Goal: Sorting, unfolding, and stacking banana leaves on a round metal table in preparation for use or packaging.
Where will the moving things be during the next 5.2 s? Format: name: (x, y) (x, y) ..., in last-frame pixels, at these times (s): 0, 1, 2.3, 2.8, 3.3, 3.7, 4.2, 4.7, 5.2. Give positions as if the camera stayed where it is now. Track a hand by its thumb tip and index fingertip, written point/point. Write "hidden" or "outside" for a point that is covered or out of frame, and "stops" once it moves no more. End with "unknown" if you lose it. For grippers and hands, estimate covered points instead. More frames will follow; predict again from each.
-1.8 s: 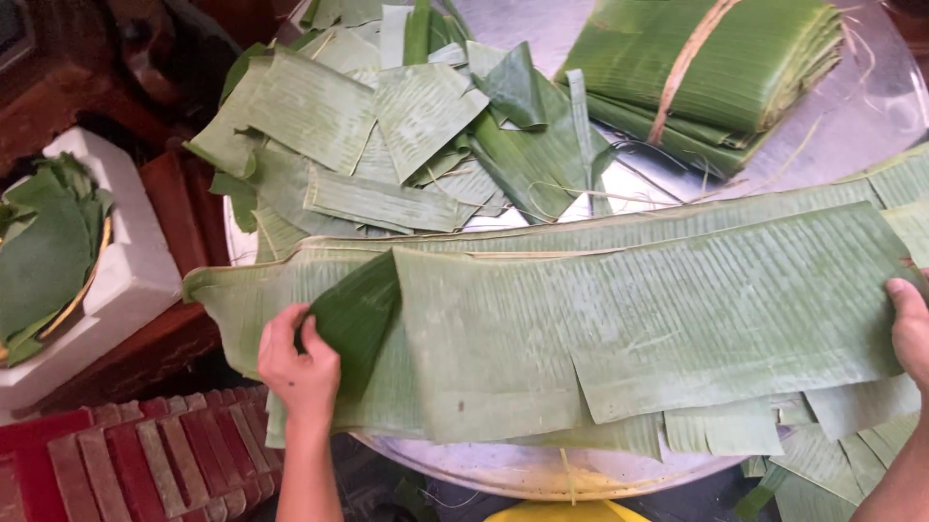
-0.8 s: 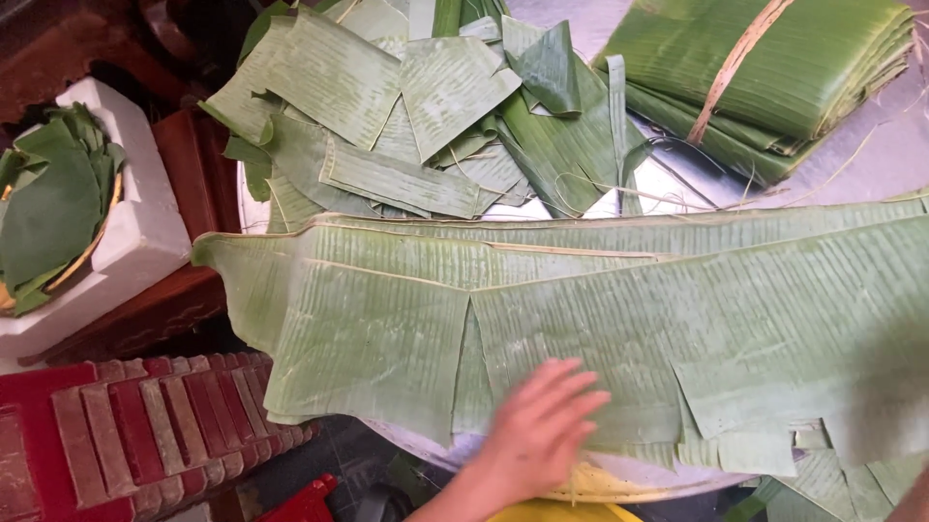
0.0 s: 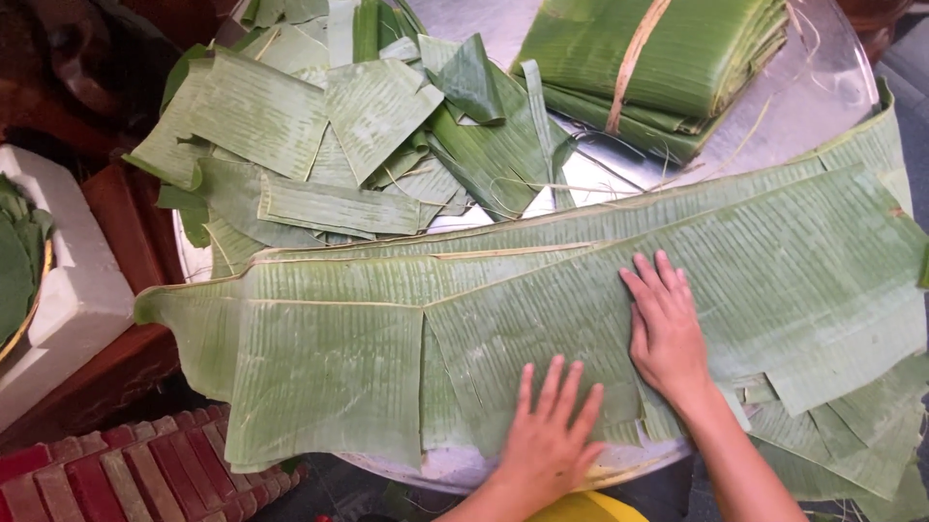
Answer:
rectangular banana leaf section: (762, 297) (776, 322) (766, 291) (751, 289) (754, 305) (736, 300) stops
small square banana leaf piece: (515, 355) (498, 358) (476, 406) (461, 334) (418, 306) (448, 275) (445, 269) (539, 311) (596, 321)
tapered banana leaf piece: (327, 380) (327, 380) (333, 380) (310, 326) (277, 313) (294, 319) (290, 343) (300, 403) (324, 444)
left hand: (612, 443)/(601, 390) (560, 421)/(558, 409) (556, 383)/(571, 378) (515, 250)/(514, 257) (452, 226)/(461, 226) (459, 173)/(457, 173) (357, 301)/(346, 270) (395, 338)/(407, 336) (453, 396)/(466, 388)
right hand: (639, 308)/(623, 274) (625, 330)/(619, 291) (636, 312)/(673, 270) (652, 313)/(669, 285) (676, 236)/(690, 190) (690, 229)/(724, 184) (581, 298)/(593, 273) (618, 279)/(636, 280) (499, 318)/(509, 267)

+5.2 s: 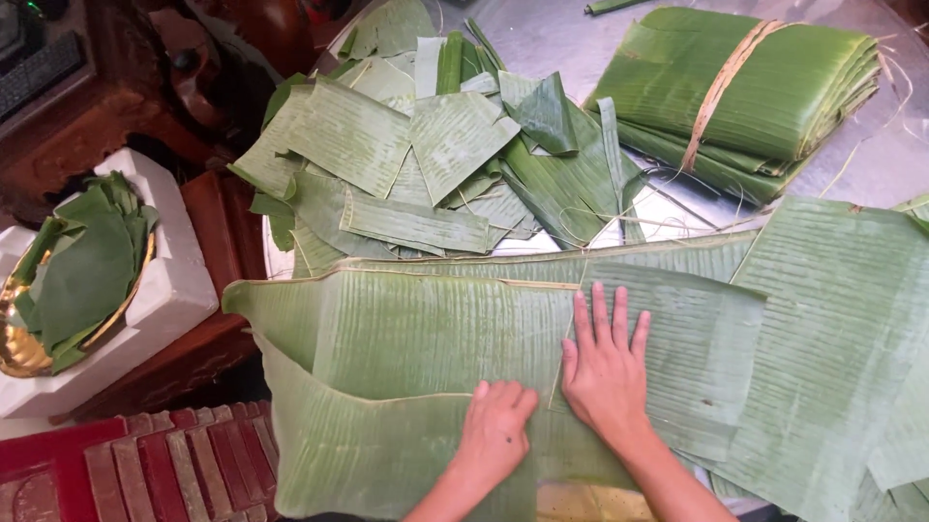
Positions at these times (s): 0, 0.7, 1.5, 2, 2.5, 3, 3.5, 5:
rectangular banana leaf section: (820, 348) (820, 348) (820, 348) (820, 348) (813, 359) (678, 342) (670, 340) hidden
small square banana leaf piece: (668, 355) (667, 348) (736, 379) outside outside hidden hidden hidden
tapered banana leaf piece: (377, 449) (399, 396) (466, 368) (494, 309) (475, 291) stops
left hand: (510, 416)/(525, 410) (424, 314)/(434, 303) (442, 316)/(442, 319) (581, 230)/(581, 212) (643, 396)/(633, 397) (661, 373)/(665, 358) (709, 422)/(687, 385) (562, 378)/(571, 366)
right hand: (565, 342)/(579, 294) (575, 318)/(583, 270) (816, 331)/(805, 312) outside (901, 284)/outside (812, 421)/(824, 445) (709, 427)/(706, 457) (875, 403)/(868, 394)

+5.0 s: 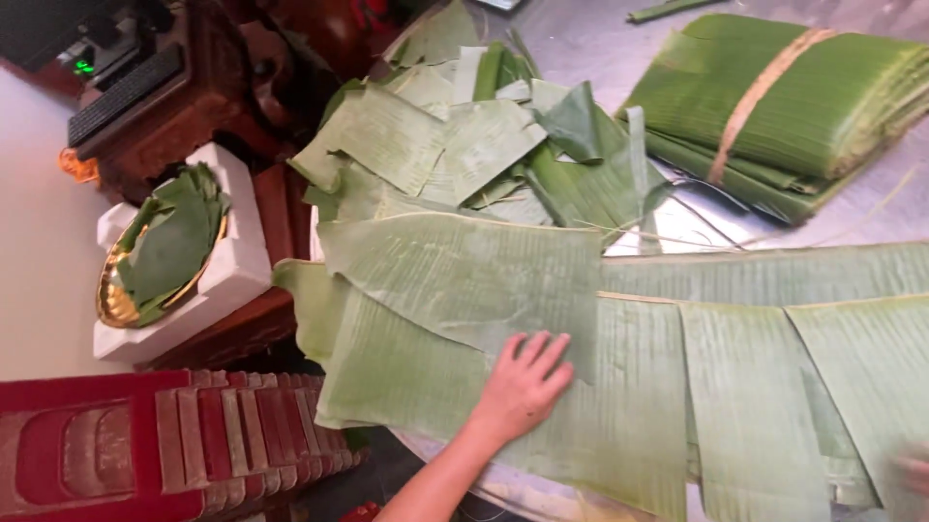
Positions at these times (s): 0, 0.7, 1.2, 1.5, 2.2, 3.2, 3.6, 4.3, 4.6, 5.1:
tapered banana leaf piece: (472, 283) (456, 286) (496, 336) (473, 322) (469, 318) (515, 319) (591, 329) (513, 304) (500, 327) (522, 322)
wide square banana leaf piece: hidden hidden hidden hidden hidden hidden (763, 375) (655, 323) (660, 297) (760, 293)
left hand: (554, 378)/(564, 367) (502, 387)/(510, 365) (515, 382)/(507, 339) (592, 396)/(563, 341) (581, 398)/(547, 348) (566, 373)/(569, 334) (570, 400)/(578, 372) (602, 393)/(602, 387) (607, 399)/(610, 389) (606, 397)/(612, 379)
right hand: (896, 445)/(891, 435) (570, 365)/(595, 380) (650, 475)/(639, 453) (618, 466)/(637, 469) (642, 428)/(640, 437) (676, 422)/(682, 427) (772, 362)/(807, 343) (626, 445)/(674, 425) (662, 398)/(722, 362) (727, 382)/(708, 400)

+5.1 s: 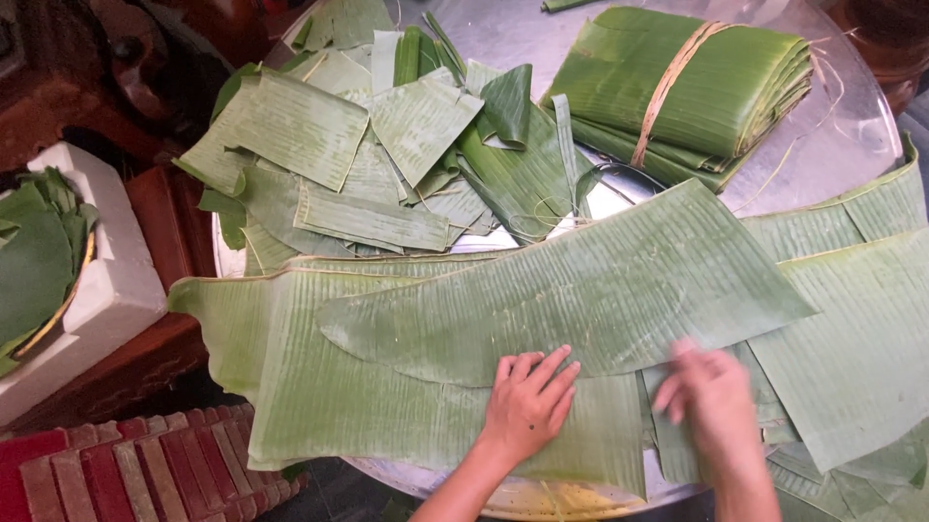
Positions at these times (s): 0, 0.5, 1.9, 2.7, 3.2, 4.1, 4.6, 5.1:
tapered banana leaf piece: (479, 322) (479, 326) (467, 404) (324, 298) (385, 291) (490, 353) stops
wide square banana leaf piece: (697, 268) (686, 274) (701, 301) (690, 327) (690, 327) (690, 327) (690, 327) (716, 289)
left hand: (573, 387)/(576, 368) (574, 374)/(573, 373) (580, 376)/(579, 376) (421, 254)/(434, 249) (482, 319)/(501, 325) (538, 372)/(532, 324) (537, 375)/(536, 325) (526, 412)/(560, 388)
right hand: (676, 355)/(662, 374) (578, 376)/(601, 406) (760, 356)/(800, 334) (613, 334)/(610, 289) (642, 302)/(647, 248) (578, 460)/(586, 461) (694, 396)/(702, 407) (879, 209)/(924, 146)

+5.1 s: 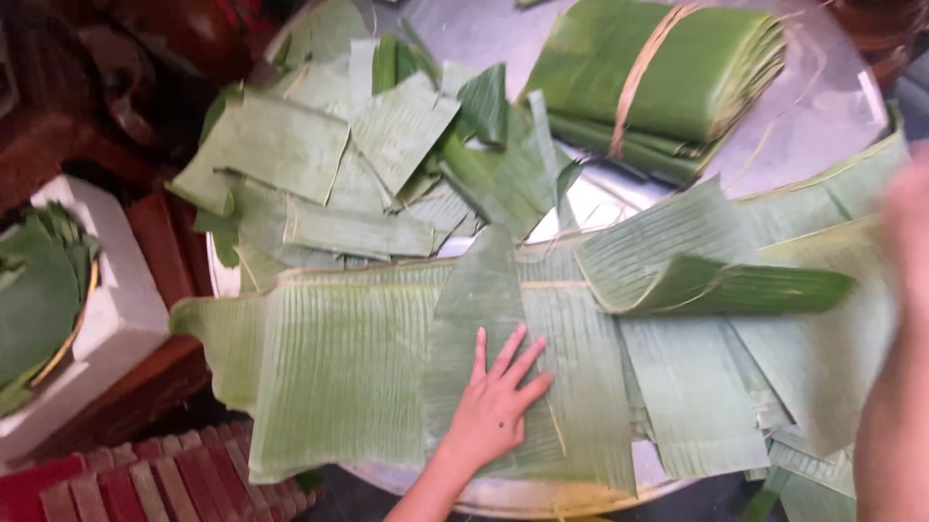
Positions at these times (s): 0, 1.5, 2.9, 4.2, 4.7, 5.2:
wide square banana leaf piece: (697, 268) outside hidden hidden hidden hidden
broad pale banana leaf with rounded end: (820, 341) (820, 341) (779, 341) stops
narrow banana leaf strip: hidden hidden (501, 396) (526, 438) (533, 424) (578, 347)
long banana leaf section with curled end: (348, 377) (455, 360) (361, 368) (365, 430) (384, 415) (405, 465)
left hand: (513, 403)/(545, 377) (521, 448)/(512, 399) (491, 339)/(512, 340) (540, 347)/(540, 356) (534, 326)/(527, 333) (491, 297)/(483, 287)
right hand: (851, 176)/(889, 108) (761, 490)/(718, 459) (825, 398)/outside (614, 344)/(640, 309) (800, 408)/(814, 358) (570, 336)/(565, 334)

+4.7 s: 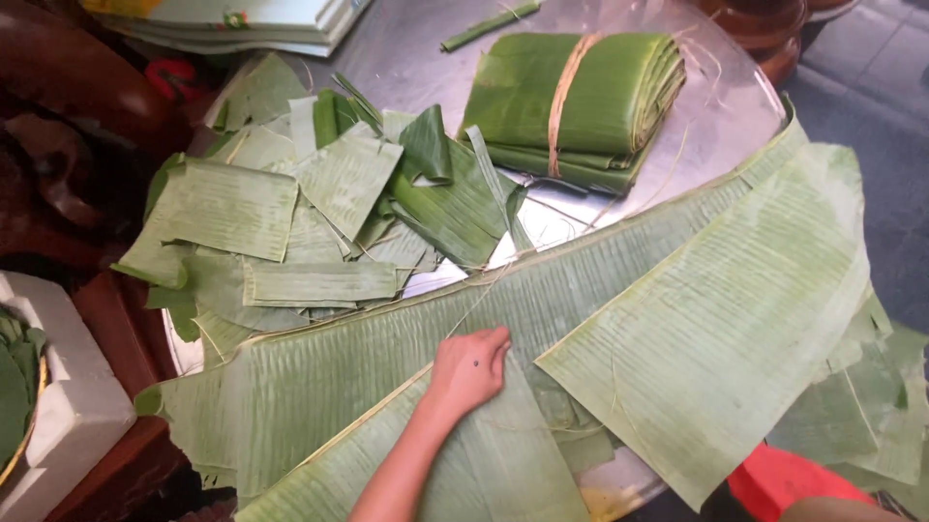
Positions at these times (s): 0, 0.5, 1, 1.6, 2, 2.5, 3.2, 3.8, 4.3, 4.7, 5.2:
broad pale banana leaf with rounded end: (726, 319) (726, 319) (726, 319) (726, 319) (726, 319) (726, 319) (726, 319) (726, 319) (800, 342) (725, 300) (540, 376)
narrow banana leaf strip: (523, 442) (550, 358) (588, 328) (580, 325) (511, 261) (336, 149) stops
long banana leaf section with curled end: (370, 464) (391, 516) outside outside outside outside (459, 352) (433, 317) stops
left hand: (503, 346)/(498, 355) (455, 327)/(447, 318) (453, 411)/(450, 410) (276, 430)/(255, 408) (362, 402)/(346, 387) (349, 414)/(340, 394) outside/(301, 510) (528, 373)/(531, 349) (752, 425)/(765, 416) (665, 335)/(658, 334) (418, 458)/(414, 440)
right hand: (735, 382)/(736, 335) (535, 350)/(531, 349) (455, 363)/(449, 316) (493, 363)/(479, 301) (521, 241)/(529, 239) (407, 370)/(395, 336) (556, 196)/(565, 205) (837, 352)/(855, 370) (899, 381)/(881, 347) (888, 341)/(864, 308) (553, 455)/(559, 479)

